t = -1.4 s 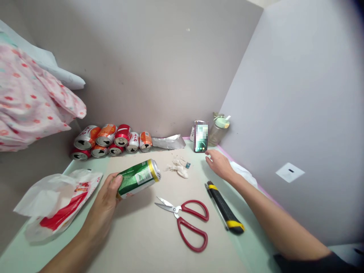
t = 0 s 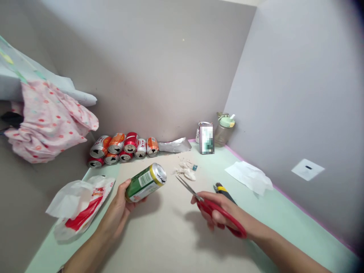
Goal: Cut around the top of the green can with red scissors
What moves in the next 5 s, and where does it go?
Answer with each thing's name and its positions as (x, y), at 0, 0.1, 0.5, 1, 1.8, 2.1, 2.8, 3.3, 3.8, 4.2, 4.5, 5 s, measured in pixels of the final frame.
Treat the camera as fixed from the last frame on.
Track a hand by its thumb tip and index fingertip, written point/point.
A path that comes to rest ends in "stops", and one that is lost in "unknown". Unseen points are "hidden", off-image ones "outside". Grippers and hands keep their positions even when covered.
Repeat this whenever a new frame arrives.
green drink can: (146, 183) (146, 184) (151, 188) (152, 189) (155, 189) (155, 191) (149, 186) (138, 177) (142, 179) (142, 178) (148, 183) (147, 183)
red-handled scissors: (210, 208) (210, 216) (208, 223) (207, 224) (207, 219) (207, 219) (201, 218) (188, 216) (189, 211) (189, 211) (188, 212) (191, 204)
left hand: (135, 177)/(141, 180) (135, 178)/(142, 181) (138, 181)/(145, 188) (137, 182)/(146, 181) (149, 187)/(149, 187) (150, 189)/(147, 182) (150, 193)/(143, 175) (133, 177)/(130, 172) (137, 179)/(135, 174) (135, 176)/(137, 174) (136, 178)/(146, 178) (135, 177)/(145, 179)
right hand: (208, 215)/(192, 205) (216, 221)/(192, 216) (207, 225)/(188, 224) (207, 225)/(189, 225) (197, 218)/(189, 218) (196, 215)/(189, 220) (190, 217)/(191, 219) (194, 221)/(189, 216) (200, 154)/(200, 148) (199, 160)/(198, 158) (197, 215)/(191, 211) (191, 211)/(186, 194)

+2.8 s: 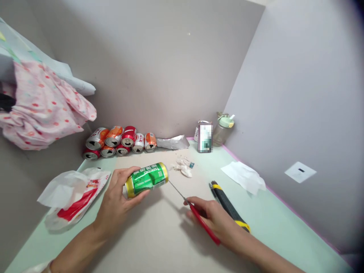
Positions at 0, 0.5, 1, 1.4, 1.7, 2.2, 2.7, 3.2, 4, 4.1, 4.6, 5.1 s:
green drink can: (146, 180) (135, 170) (139, 172) (139, 172) (145, 177) (144, 177) (145, 178) (144, 179) (131, 219) (134, 215) (134, 209) (137, 200)
red-handled scissors: (196, 212) (183, 210) (184, 206) (184, 206) (183, 207) (187, 198) (197, 213) (196, 211) (187, 227) (188, 225) (187, 230) (188, 220)
left hand: (146, 187)/(140, 169) (130, 170)/(127, 165) (134, 171)/(132, 167) (132, 169)/(133, 168) (132, 171)/(143, 172) (132, 170)/(142, 173) (135, 171)/(144, 172) (136, 172)/(140, 170) (147, 209)/(149, 190) (147, 209)/(150, 195) (149, 216)/(151, 195) (154, 200)/(148, 186)
right hand: (185, 211)/(185, 213) (188, 216)/(183, 211) (198, 151)/(198, 146) (196, 157)/(196, 156) (191, 210)/(186, 206) (186, 206)/(182, 190) (196, 215)/(178, 216) (192, 212)/(177, 215) (179, 236)/(190, 236) (178, 237)/(185, 232) (174, 244)/(189, 240) (176, 230)/(183, 223)

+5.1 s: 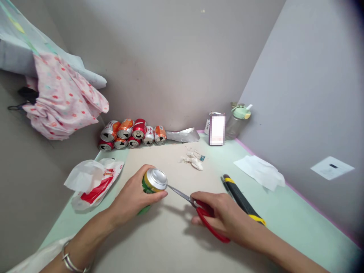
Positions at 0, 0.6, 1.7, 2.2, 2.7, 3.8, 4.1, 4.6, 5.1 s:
green drink can: (150, 189) (148, 196) (152, 187) (150, 197) (152, 187) (149, 207) (154, 189) (149, 201) (151, 198)
red-handled scissors: (201, 210) (205, 217) (202, 211) (203, 215) (201, 209) (206, 221) (205, 216) stops
left hand: (167, 190)/(160, 176) (165, 196)/(162, 182) (164, 192)/(158, 177) (166, 203)/(162, 186) (167, 192)/(158, 178) (166, 213)/(165, 195) (166, 194)/(160, 178) (166, 205)/(163, 190) (166, 206)/(163, 188)
right hand: (189, 219)/(195, 213) (190, 234)/(208, 223) (190, 219)/(204, 218) (191, 232)/(204, 224) (190, 217)/(198, 214) (193, 243)/(210, 231) (191, 223)/(204, 221) (193, 237)/(202, 223) (192, 234)/(203, 223)

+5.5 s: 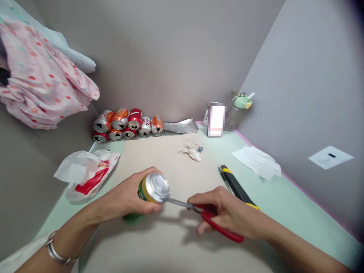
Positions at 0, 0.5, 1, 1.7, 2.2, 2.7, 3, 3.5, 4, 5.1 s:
green drink can: (147, 197) (147, 193) (146, 197) (147, 187) (148, 186) (147, 192) (150, 178) (151, 177) (150, 176) (142, 175)
red-handled scissors: (204, 212) (203, 208) (202, 211) (201, 204) (201, 203) (202, 208) (197, 198) (197, 196) (195, 196) (199, 198)
left hand: (162, 209)/(163, 187) (164, 200)/(162, 181) (161, 209)/(162, 187) (165, 190)/(159, 178) (164, 189)/(159, 174) (163, 202)/(164, 180) (160, 182)/(154, 166) (161, 181)/(156, 166) (159, 181)/(153, 165) (155, 173)/(145, 158)
right hand: (191, 235)/(208, 222) (191, 226)/(203, 215) (194, 237)/(202, 219) (187, 217)/(197, 207) (187, 215)/(197, 206) (187, 226)/(207, 213) (187, 206)/(196, 203) (188, 207)/(191, 193) (187, 208)/(196, 202) (188, 216)/(194, 201)

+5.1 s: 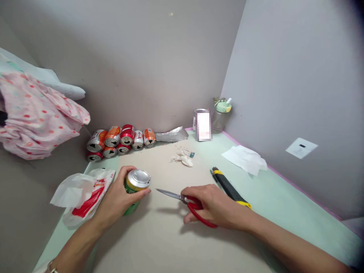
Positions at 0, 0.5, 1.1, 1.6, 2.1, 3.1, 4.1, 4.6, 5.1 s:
green drink can: (135, 190) (140, 200) (141, 200) (140, 207) (143, 190) (144, 219) (142, 204) (145, 192) (146, 193)
red-handled scissors: (191, 204) (191, 210) (192, 210) (191, 214) (189, 205) (192, 205) (192, 211) (190, 206) (190, 206)
left hand: (148, 185)/(138, 172) (151, 199)/(147, 179) (155, 203)/(152, 180) (153, 208)/(155, 178) (152, 192)/(144, 167) (154, 208)/(164, 187) (154, 210)/(156, 179) (153, 196)/(146, 169) (154, 197)/(148, 170)
right hand: (181, 223)/(187, 207) (181, 234)/(183, 211) (182, 234)/(187, 214) (182, 234)/(196, 221) (179, 222)/(185, 209) (182, 211)/(185, 196) (183, 233)/(185, 211) (180, 222)/(190, 211) (179, 222)/(190, 209)

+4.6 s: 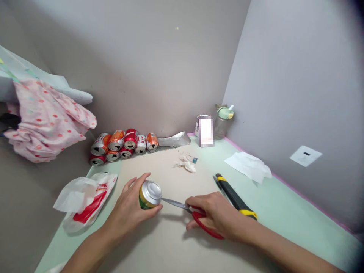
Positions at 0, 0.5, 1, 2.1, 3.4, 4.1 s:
green drink can: (148, 197) (149, 199) (144, 219) (146, 214) (147, 209) (148, 212)
red-handled scissors: (195, 213) (195, 213) (198, 224) (196, 219) stops
left hand: (157, 202)/(150, 174) (158, 203)/(151, 175) (157, 224)/(161, 189) (161, 208)/(159, 185) (162, 210)/(157, 180) (163, 211)/(160, 183)
right hand: (184, 230)/(195, 219) (184, 231)/(194, 217) (188, 255)/(202, 233) (185, 237)/(194, 223) (187, 242)/(193, 225) (186, 240)/(195, 227)

